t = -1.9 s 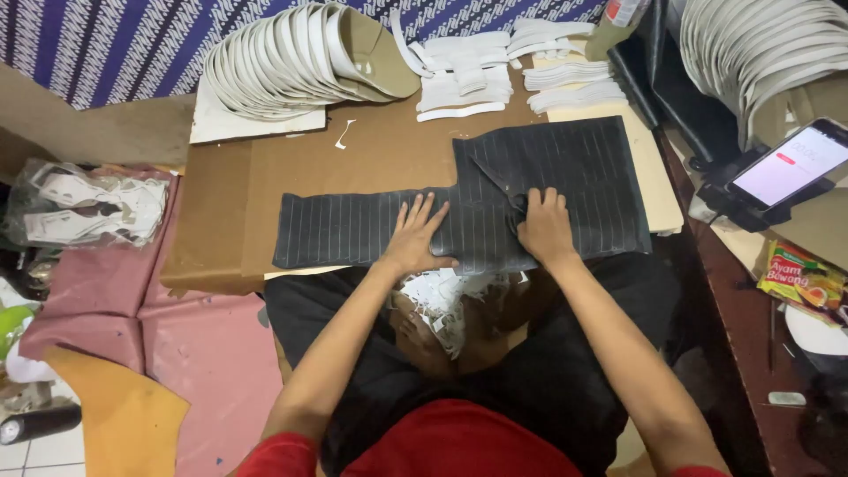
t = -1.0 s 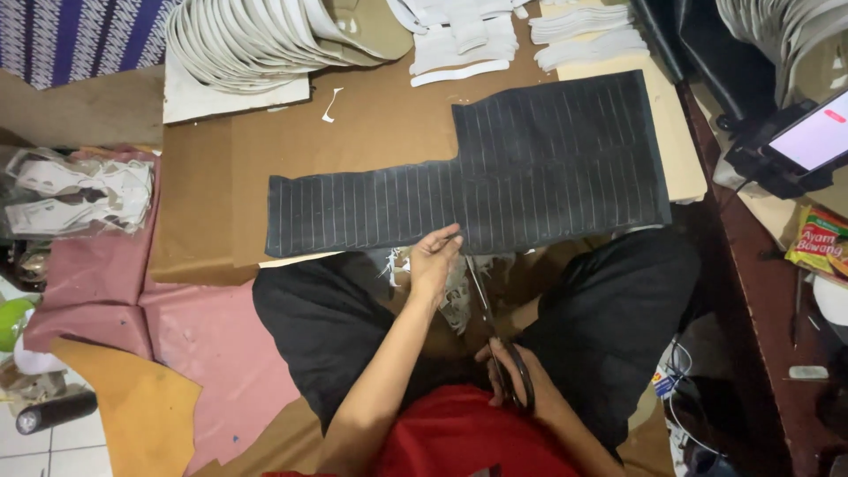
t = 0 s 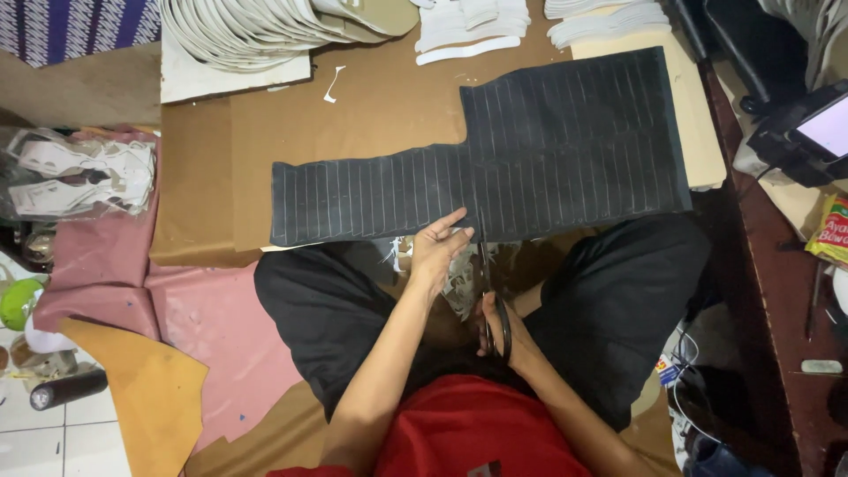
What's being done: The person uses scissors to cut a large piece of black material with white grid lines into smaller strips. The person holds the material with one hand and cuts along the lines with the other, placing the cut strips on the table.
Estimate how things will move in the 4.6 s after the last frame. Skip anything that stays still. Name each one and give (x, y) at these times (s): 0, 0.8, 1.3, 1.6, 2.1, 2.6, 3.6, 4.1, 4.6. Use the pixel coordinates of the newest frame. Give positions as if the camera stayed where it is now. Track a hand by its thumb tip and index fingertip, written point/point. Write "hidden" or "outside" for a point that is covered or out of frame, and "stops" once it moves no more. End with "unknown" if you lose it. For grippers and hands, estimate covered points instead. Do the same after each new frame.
large black scissors: (489, 291) (488, 277) (486, 274) (487, 275) (488, 265) (487, 265) (487, 252) (487, 246) (485, 232)
right hand: (492, 290)/(476, 316) (493, 271)/(473, 317) (487, 274)/(477, 310) (486, 271)/(478, 315) (484, 264)/(473, 296) (486, 263)/(480, 305) (482, 249)/(477, 287) (479, 241)/(475, 284) (476, 233)/(469, 271)

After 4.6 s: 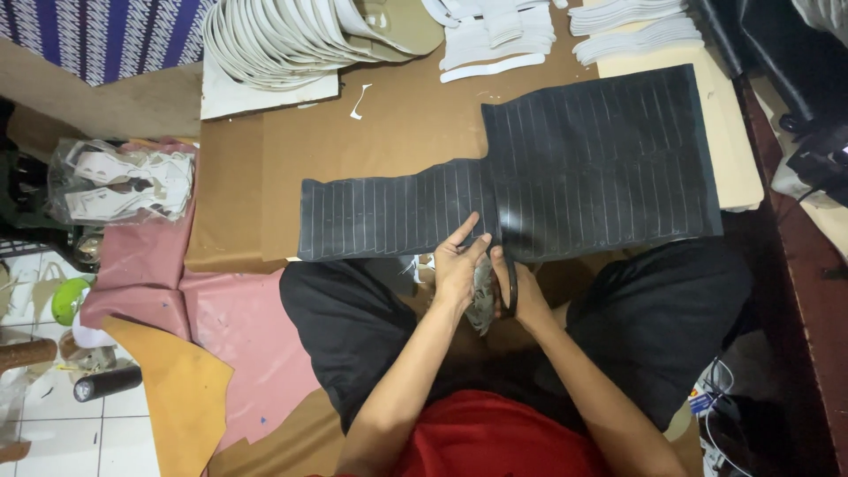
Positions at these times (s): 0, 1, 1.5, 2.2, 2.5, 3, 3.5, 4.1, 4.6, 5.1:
large black scissors: (505, 248) (502, 233) (498, 224) (499, 226) (526, 237) (544, 242) (593, 248) (676, 256) (601, 143) (529, 336)
black lined sheet: (541, 180) (541, 180) (538, 181) (538, 181) (594, 160) (594, 160) (611, 165) (575, 190) (494, 159) (503, 158)
black lined strip: hidden hidden hidden hidden (379, 202) (353, 191) stops
left hand: (488, 240)/(472, 216) (488, 243)/(472, 220) (485, 244)/(469, 222) (476, 242)/(457, 218) (457, 208)/(430, 182) (460, 166)/(446, 149) (522, 166)/(497, 172) (489, 187)/(484, 176) (468, 225)/(456, 227) (485, 233)/(485, 237)
right hand: (495, 249)/(488, 286) (494, 233)/(486, 273) (491, 218)/(487, 264) (490, 220)/(491, 263) (527, 236)/(516, 277) (543, 242)/(534, 283) (564, 244)/(564, 265) (605, 248)/(653, 251) (579, 174)/(611, 158) (527, 334)/(504, 354)

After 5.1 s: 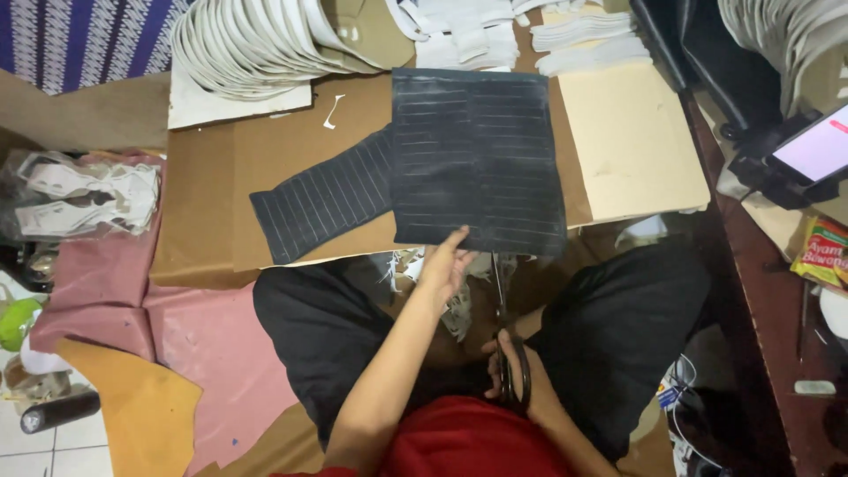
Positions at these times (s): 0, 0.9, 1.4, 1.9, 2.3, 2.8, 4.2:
large black scissors: (506, 331) (497, 301) (499, 300) (500, 299) (498, 288) (498, 284) (497, 268)
left hand: (460, 234)/(461, 240) (482, 238)/(458, 230) (484, 240)/(462, 231) (476, 240)/(454, 233) (476, 246)/(455, 240) (466, 253)/(448, 246) (466, 251)/(444, 240)
right hand: (505, 329)/(484, 351) (495, 296)/(481, 326) (500, 301)/(488, 334) (495, 300)/(489, 338) (499, 287)/(485, 324) (498, 284)/(494, 326) (492, 260)/(487, 304)

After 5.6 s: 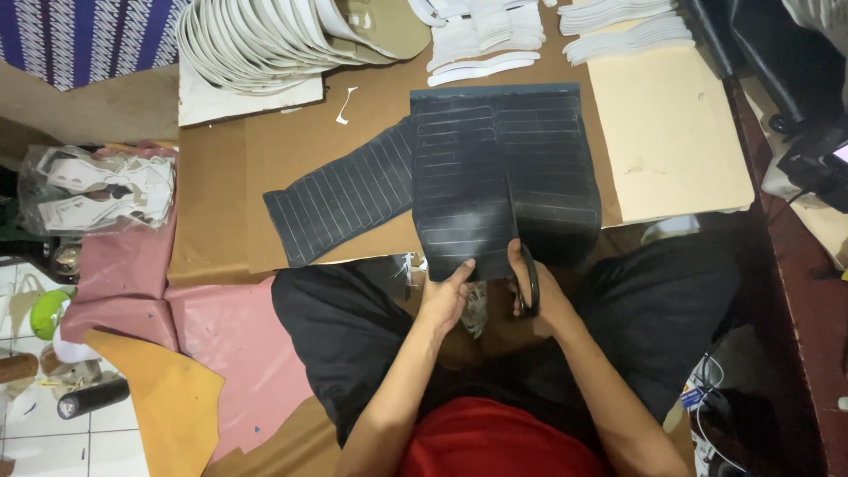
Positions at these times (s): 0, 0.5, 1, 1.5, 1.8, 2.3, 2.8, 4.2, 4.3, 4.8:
large black scissors: (521, 252) (524, 250) (523, 250) (524, 247) (523, 246) (515, 245) (513, 236) (512, 232) (511, 230) (519, 227)
left hand: (480, 257)/(454, 247) (412, 247)/(441, 236) (450, 221)/(433, 198) (452, 228)/(430, 200) (452, 229)/(433, 201) (450, 231)/(430, 205) (452, 231)/(430, 201) (420, 208)/(419, 204) (420, 188)/(413, 184) (437, 204)/(409, 169)
right hand: (518, 237)/(508, 284) (525, 236)/(515, 292) (536, 228)/(508, 282) (528, 227)/(493, 263) (523, 230)/(490, 263) (519, 226)/(481, 253) (524, 223)/(486, 260) (509, 227)/(504, 274) (505, 230)/(505, 271) (534, 209)/(504, 260)

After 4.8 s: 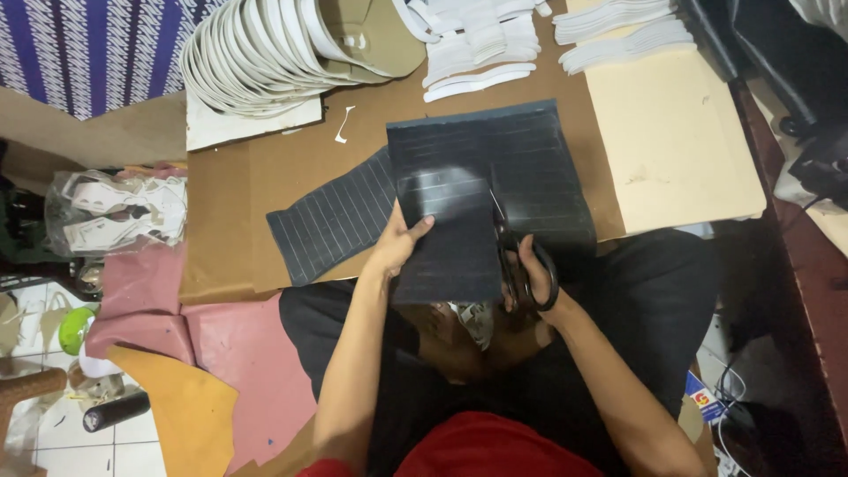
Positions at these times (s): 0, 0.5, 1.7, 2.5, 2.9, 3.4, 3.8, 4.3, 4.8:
large black scissors: (514, 244) (509, 233) (503, 220) (501, 215) (498, 214) (494, 203) (493, 198) (489, 177) (510, 183)
black lined sheet: (486, 196) (489, 200) (488, 202) (489, 209) (486, 209) (481, 209) (478, 206) (483, 205) (529, 179)
left hand: (436, 220)/(409, 185) (441, 229)/(413, 190) (440, 235)/(418, 194) (444, 246)/(420, 202) (442, 244)/(415, 201) (441, 243)/(415, 197) (437, 240)/(417, 197) (435, 237)/(417, 196) (425, 227)/(404, 185)
right hand: (528, 226)/(500, 277) (504, 213)/(484, 266) (502, 212)/(494, 261) (498, 206)/(494, 257) (490, 205)/(492, 264) (487, 194)/(480, 248) (487, 191)/(483, 243) (488, 156)/(480, 210) (493, 192)/(527, 195)

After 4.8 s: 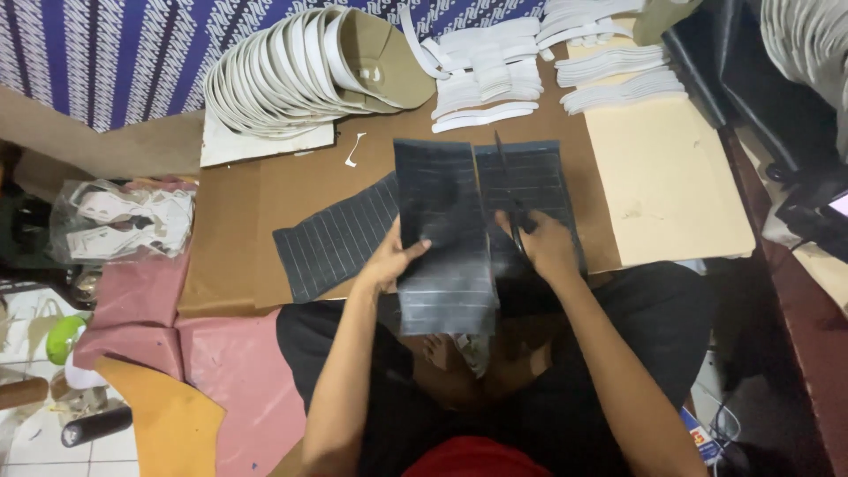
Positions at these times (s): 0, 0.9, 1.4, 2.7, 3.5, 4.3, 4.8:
large black scissors: (514, 208) (600, 247) (664, 232) (609, 173) (625, 194) (619, 197) (618, 202)
black lined sheet: (533, 205) (547, 244) (521, 201) (495, 191) (534, 196) stops
black lined strip: (339, 238) (339, 238) (339, 238) (339, 238) (339, 238) (339, 238) (370, 226)
black lined strip: (444, 238) (501, 174) (420, 226) (420, 226) (420, 226) hidden hidden
left hand: (433, 246)/(413, 205) (466, 181)/(458, 151) (446, 245)/(464, 201) (414, 208)/(387, 200) (468, 227)/(438, 201) (447, 221)/(434, 219) (391, 201)/(374, 178)
right hand: (499, 216)/(529, 221) (569, 253)/(594, 250) (595, 189)/(634, 216) (585, 205)/(612, 196) (595, 209)/(625, 212) (596, 223)/(623, 218) (586, 221)/(621, 225)

